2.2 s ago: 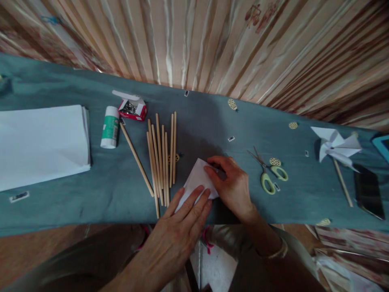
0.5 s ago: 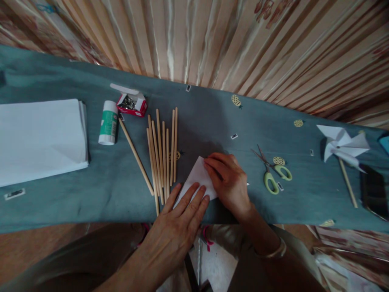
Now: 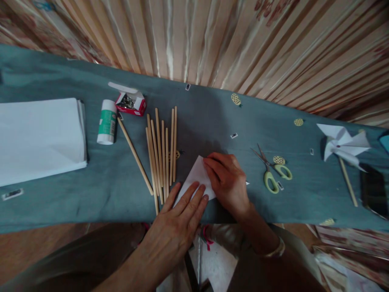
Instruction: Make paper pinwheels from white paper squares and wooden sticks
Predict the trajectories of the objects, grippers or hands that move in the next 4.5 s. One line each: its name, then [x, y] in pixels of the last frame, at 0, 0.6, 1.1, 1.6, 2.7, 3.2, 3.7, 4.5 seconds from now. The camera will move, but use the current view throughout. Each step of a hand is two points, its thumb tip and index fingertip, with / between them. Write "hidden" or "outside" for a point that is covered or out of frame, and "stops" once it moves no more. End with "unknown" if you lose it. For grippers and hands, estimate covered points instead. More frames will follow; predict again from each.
white paper square: [200, 181] [201, 179] [203, 176] [206, 178] [206, 184] [204, 178] [207, 174] [211, 177]
left hand: [202, 221]/[208, 198] [203, 222]/[209, 198] [200, 222]/[209, 198] [200, 220]/[207, 198] [165, 237]/[181, 217] [155, 234]/[170, 216] [150, 235]/[165, 223] [185, 227]/[203, 212]
right hand: [208, 164]/[200, 162] [201, 173]/[200, 159] [208, 183]/[209, 160] [232, 180]/[238, 157] [243, 177]/[245, 155] [244, 178]/[244, 157] [247, 178]/[246, 156] [255, 181]/[252, 156]

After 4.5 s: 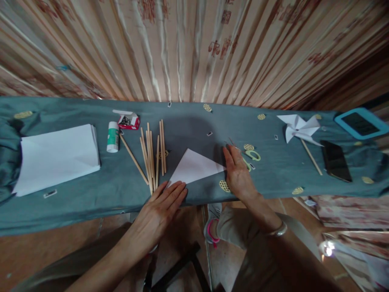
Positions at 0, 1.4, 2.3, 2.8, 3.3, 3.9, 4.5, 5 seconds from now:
white paper square: [194, 166] [202, 163] [201, 175] [199, 178] [193, 170] [188, 168] stops
left hand: [176, 206]/[189, 192] [181, 184]/[181, 158] [175, 189]/[183, 187] [176, 195]/[185, 188] [173, 186]/[177, 171] [205, 203]/[206, 175] [205, 211]/[202, 178] [204, 215]/[201, 182]
right hand: [231, 166]/[222, 146] [211, 182]/[206, 183] [228, 183]/[212, 169] [219, 193]/[207, 185] [208, 169]/[206, 158] [201, 163]/[194, 158] [198, 165]/[189, 156] [197, 168]/[187, 156]

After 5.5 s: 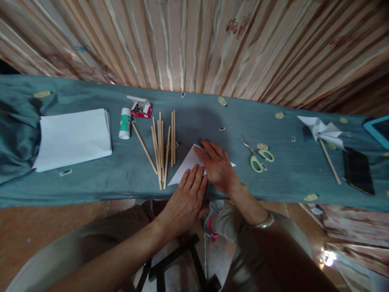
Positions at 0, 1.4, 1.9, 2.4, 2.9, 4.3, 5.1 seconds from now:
white paper square: [196, 163] [197, 163] [199, 162] [198, 163] [198, 163] [201, 162] [210, 162]
left hand: [210, 210]/[208, 177] [205, 204]/[208, 175] [204, 203]/[208, 176] [204, 202]/[207, 175] [190, 204]/[198, 179] [185, 200]/[194, 178] [194, 168]/[203, 150]
right hand: [203, 163]/[195, 148] [214, 165]/[207, 150] [232, 162]/[227, 147] [212, 177]/[198, 165] [212, 181]/[199, 166] [227, 166]/[225, 151] [229, 167]/[230, 168]

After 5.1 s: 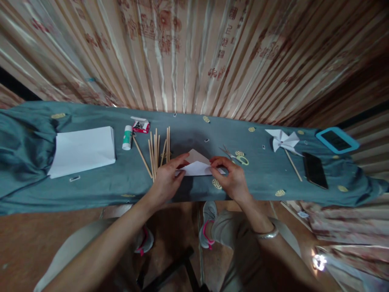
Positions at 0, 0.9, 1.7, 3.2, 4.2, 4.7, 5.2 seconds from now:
white paper square: [196, 165] [193, 174] [194, 170] [188, 154] [164, 140] [153, 134] [161, 138]
green-handled scissors: [233, 158] [233, 158] [233, 158] [229, 169] [204, 170] [189, 190] [190, 189]
left hand: [183, 170]/[190, 156] [171, 192]/[187, 181] [177, 183]/[187, 180] [176, 167]/[170, 147] [173, 158]/[164, 144] [164, 150]/[154, 135] [171, 155]/[159, 138]
right hand: [211, 169]/[211, 169] [200, 197]/[200, 177] [198, 200]/[200, 181] [227, 173]/[223, 169] [197, 177]/[195, 168] [185, 201]/[179, 190] [187, 200]/[180, 189]

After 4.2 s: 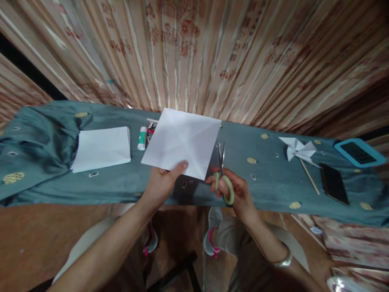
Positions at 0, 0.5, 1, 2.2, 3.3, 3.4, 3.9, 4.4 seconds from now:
white paper square: [182, 142] [172, 136] [179, 140] [181, 141] [181, 141] [181, 141] [187, 147] [186, 147]
green-handled scissors: [221, 175] [204, 194] [205, 193] stops
left hand: [191, 160]/[181, 146] [183, 152]/[172, 137] [188, 157]/[177, 140] [189, 159]/[178, 144] [188, 161]/[179, 146] [188, 161]/[180, 147] [195, 166]/[187, 151] [193, 166]/[186, 150]
right hand: [214, 181]/[210, 172] [202, 205]/[192, 193] [204, 204]/[193, 192] [200, 207]/[196, 191] stops

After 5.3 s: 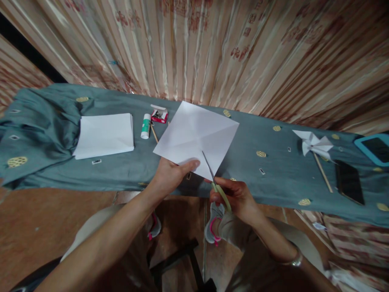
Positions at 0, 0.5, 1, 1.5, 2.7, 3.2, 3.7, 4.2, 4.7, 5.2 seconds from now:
white paper square: [197, 139] [200, 140] [201, 141] [201, 141] [214, 164] [229, 144] [214, 139] [181, 123] [175, 121] [182, 122]
green-handled scissors: [216, 183] [217, 183] [217, 183] [216, 183] [251, 160] [262, 154] [249, 149] [226, 173] [217, 185] [218, 186]
left hand: [201, 161]/[195, 152] [203, 163]/[198, 156] [204, 164]/[199, 155] [204, 164]/[196, 154] [204, 170]/[201, 169] [201, 157]/[205, 158] [216, 157]/[211, 145] [186, 141]/[178, 125] [183, 143]/[174, 120] [188, 145]/[182, 126]
right hand: [209, 194]/[212, 197] [208, 197]/[218, 199] [208, 196]/[219, 199] [208, 195]/[217, 199] [237, 165]/[241, 156] [246, 151]/[253, 149] [233, 147]/[239, 145] [228, 178]/[212, 170] [218, 198]/[202, 186] [221, 198]/[202, 187]

